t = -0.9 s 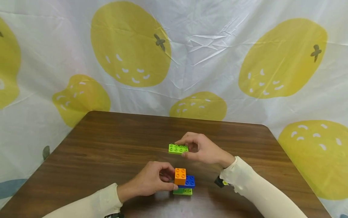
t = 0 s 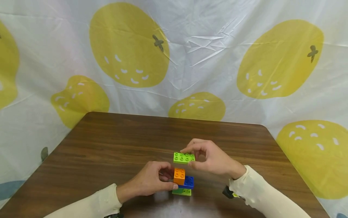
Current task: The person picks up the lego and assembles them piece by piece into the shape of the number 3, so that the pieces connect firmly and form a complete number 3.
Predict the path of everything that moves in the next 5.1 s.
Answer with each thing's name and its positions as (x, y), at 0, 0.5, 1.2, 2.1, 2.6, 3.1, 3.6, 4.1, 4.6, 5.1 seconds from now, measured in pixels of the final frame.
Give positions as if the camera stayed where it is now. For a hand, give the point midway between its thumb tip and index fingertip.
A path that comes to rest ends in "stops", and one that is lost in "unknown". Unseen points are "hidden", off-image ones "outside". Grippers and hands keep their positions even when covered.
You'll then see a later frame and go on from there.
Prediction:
lime green flat lego plate: (184, 158) (185, 165) (185, 171) stops
left hand: (179, 176) (178, 176) (179, 176) (180, 174) (180, 171) stops
right hand: (186, 155) (186, 163) (186, 169) stops

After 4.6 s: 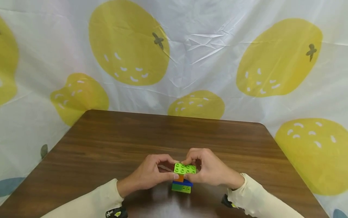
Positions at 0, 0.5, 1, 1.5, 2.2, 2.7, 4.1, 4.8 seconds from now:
lime green flat lego plate: (185, 169) (185, 169) (185, 168) (185, 169) (185, 167) (185, 157) (182, 151) (181, 154)
orange, blue and green lego stack: (182, 183) (182, 182) (183, 182) (182, 182) (183, 181) (183, 176) (180, 169) (179, 171)
left hand: (181, 167) (181, 168) (180, 169) (178, 172) (178, 173) (178, 165) (176, 158) (176, 160)
right hand: (185, 169) (185, 168) (186, 168) (189, 172) (191, 176) (192, 168) (190, 158) (189, 160)

